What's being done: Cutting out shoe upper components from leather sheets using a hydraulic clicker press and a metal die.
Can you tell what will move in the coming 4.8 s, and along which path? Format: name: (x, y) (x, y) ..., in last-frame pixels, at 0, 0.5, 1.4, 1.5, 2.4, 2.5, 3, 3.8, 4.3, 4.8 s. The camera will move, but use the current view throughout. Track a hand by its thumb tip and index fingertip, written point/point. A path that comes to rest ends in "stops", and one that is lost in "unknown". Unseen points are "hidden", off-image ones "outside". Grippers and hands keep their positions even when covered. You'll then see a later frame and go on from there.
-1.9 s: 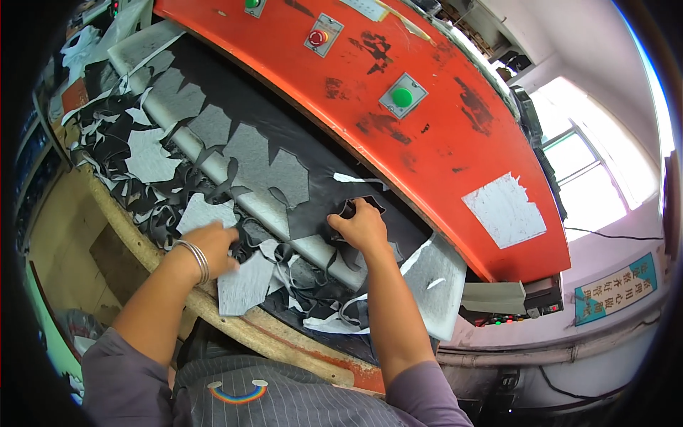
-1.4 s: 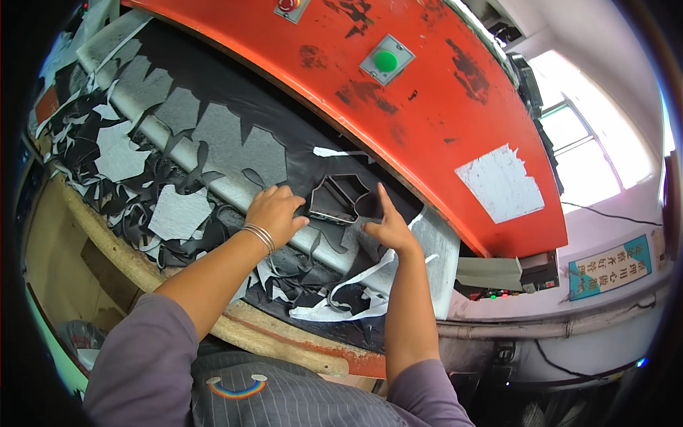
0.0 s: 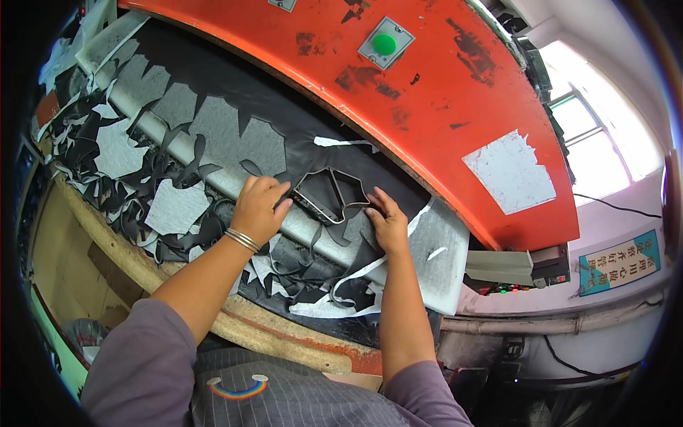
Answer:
metal cutting die: (332, 195) (336, 200) (336, 206) (336, 205) hidden hidden hidden (330, 202) (351, 278) (368, 183)
cut leather piece with pale backing: (240, 272) (240, 272) (240, 272) (240, 272) (240, 272) (240, 272) (246, 237) (228, 271) stops
cut black leather piece: hidden hidden hidden hidden hidden hidden hidden (320, 205) (322, 288) (267, 248)
left hand: (288, 203)/(288, 187) (290, 212)/(294, 199) (289, 217)/(292, 202) (288, 217)/(291, 202) outside (177, 3)/outside (238, 263)/(242, 228) (281, 241)/(287, 233) (318, 287)/(316, 273) (312, 198)/(315, 176)
right hand: (366, 210)/(373, 191) (368, 214)/(373, 202) (366, 216)/(370, 207) (366, 216)/(370, 207) (365, 112)/(396, 118) (350, 164)/(376, 169) (268, 329)/(283, 305) (316, 231)/(330, 223) (353, 288)/(356, 286) (346, 186)/(357, 181)

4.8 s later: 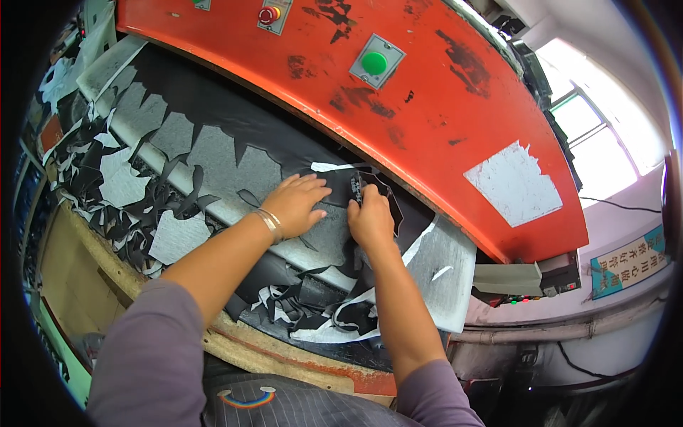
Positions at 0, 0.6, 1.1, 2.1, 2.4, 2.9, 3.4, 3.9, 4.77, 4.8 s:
metal cutting die: (375, 201) (369, 198) (386, 219) (372, 205) (371, 200) (372, 193) (369, 196) (375, 206) (373, 194) (374, 194)
right hand: (352, 204)/(363, 199) (384, 200)/(382, 180) (393, 199)/(393, 195) (363, 248)/(389, 220) (370, 238)/(387, 216) (367, 235)/(392, 206) (383, 226)/(394, 201) (381, 213)/(386, 213) (375, 231)/(403, 209) (379, 228)/(404, 207)

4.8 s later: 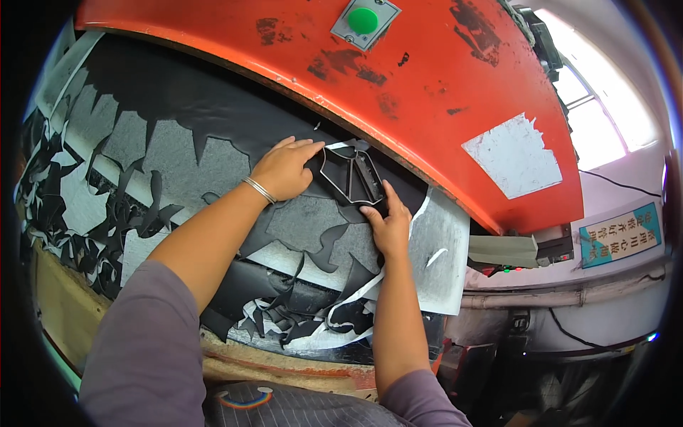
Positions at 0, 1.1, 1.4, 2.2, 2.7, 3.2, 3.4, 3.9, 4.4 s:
metal cutting die: (351, 174) (360, 183) (350, 191) (355, 180) (344, 188) (342, 173) (343, 174) (342, 168) (346, 175)
left hand: (302, 168)/(317, 143) (305, 176)/(318, 146) (306, 175)/(320, 146) (310, 170)/(325, 139) (307, 166)/(327, 140) (300, 160)/(318, 139) (297, 165)/(314, 144) (305, 161)/(313, 143) (317, 153)/(335, 134)
right hand: (360, 211)/(386, 185) (364, 191)/(355, 181) (365, 185)/(374, 191) (357, 227)/(381, 198) (365, 207)/(367, 186) (343, 203)/(361, 197) (344, 206)/(368, 191) (345, 206)/(372, 176) (343, 209)/(373, 188)

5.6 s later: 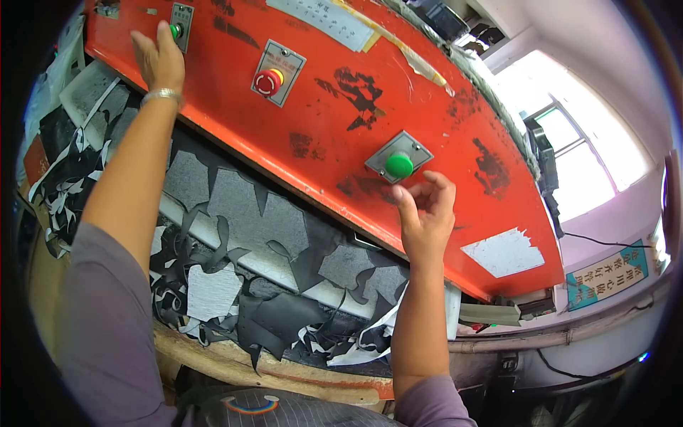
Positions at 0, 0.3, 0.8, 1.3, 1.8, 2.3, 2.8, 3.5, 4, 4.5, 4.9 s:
metal cutting die: (368, 241) (368, 241) (368, 241) (368, 241) (399, 291) (405, 248) (408, 244) (404, 237) (412, 247) (401, 247) (400, 246)
cut black leather piece: hidden hidden hidden hidden (370, 233) (370, 233) (371, 230) (365, 213) (281, 255) (266, 245) (266, 245)
left hand: (167, 24)/(139, 30) (170, 54)/(146, 42) (312, 371)/(311, 371) (334, 271)/(333, 265) (379, 306)/(376, 261) (346, 228)/(334, 205) (350, 223)/(340, 203) (354, 216)/(347, 205) (286, 233)/(279, 203) (371, 249)/(378, 237) (369, 249)/(377, 239)
right hand: (394, 189)/(418, 180) (374, 235)/(392, 232) (303, 394)/(309, 371) (353, 262)/(360, 246) (395, 305)/(389, 293) (394, 268)/(395, 262) (390, 264)/(415, 245) (394, 253)/(396, 244) (404, 267)/(421, 249) (396, 273)/(418, 251) (392, 276)/(415, 255)

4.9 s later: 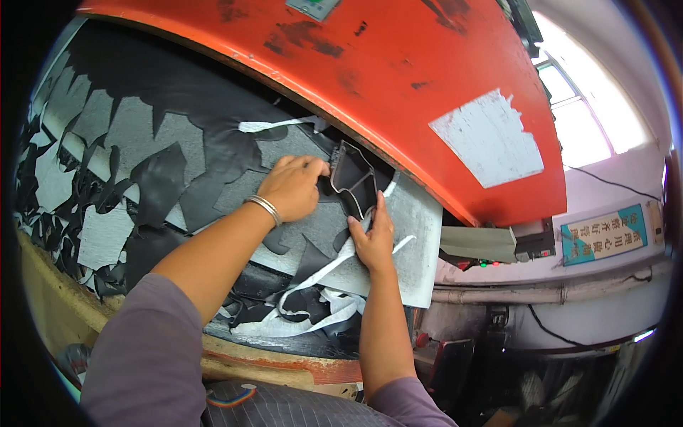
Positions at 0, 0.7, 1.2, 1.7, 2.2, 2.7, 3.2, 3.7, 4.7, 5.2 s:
metal cutting die: (354, 179) (351, 183) (353, 181) (339, 179) hidden hidden hidden (349, 184) (404, 260) (391, 254)
cut black leather piece: (159, 181) (159, 181) (159, 181) (159, 181) (159, 181) (159, 181) (185, 177) (204, 179) (241, 310) (241, 310)
left hand: (310, 185)/(322, 171) (310, 199)/(318, 185) (312, 197)/(319, 184) (301, 194)/(305, 179) unknown
right hand: (349, 221)/(380, 194) (350, 226)/(377, 202) (351, 227)/(379, 202) (338, 220)/(368, 194) (285, 97)/(342, 50) (221, 296)/(243, 260) (249, 382)/(255, 353) (336, 227)/(364, 192) (378, 282)/(394, 270) (367, 283)/(396, 260)

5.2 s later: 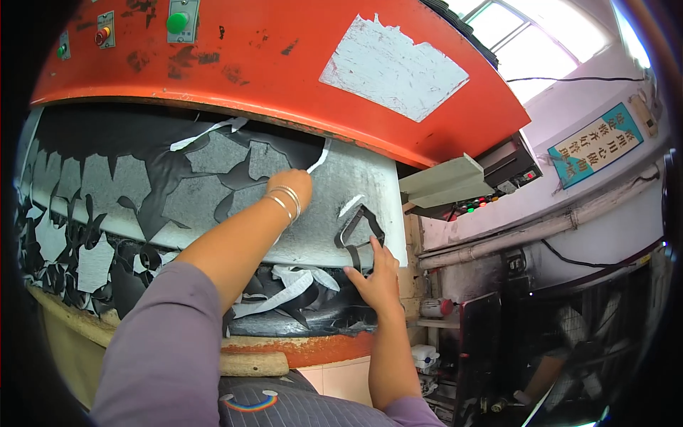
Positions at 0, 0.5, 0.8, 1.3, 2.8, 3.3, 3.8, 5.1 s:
metal cutting die: (361, 235) (375, 232) (302, 166) (296, 189) (307, 199) (312, 183) (319, 198) (302, 184)
left hand: (299, 191)/(296, 185) (308, 259)/(305, 252) (269, 215)/(254, 200) (237, 244)/(226, 239) (295, 269)/(293, 253) (284, 249)/(282, 238) (297, 252)/(293, 236) (288, 242)/(287, 228)
right hand: (347, 270)/(372, 240) (371, 271)/(388, 259) (305, 212)/(322, 198) (285, 231)/(305, 217) (302, 171)/(294, 168) (334, 200)/(339, 198) (324, 216)/(334, 207) (309, 216)/(330, 194)

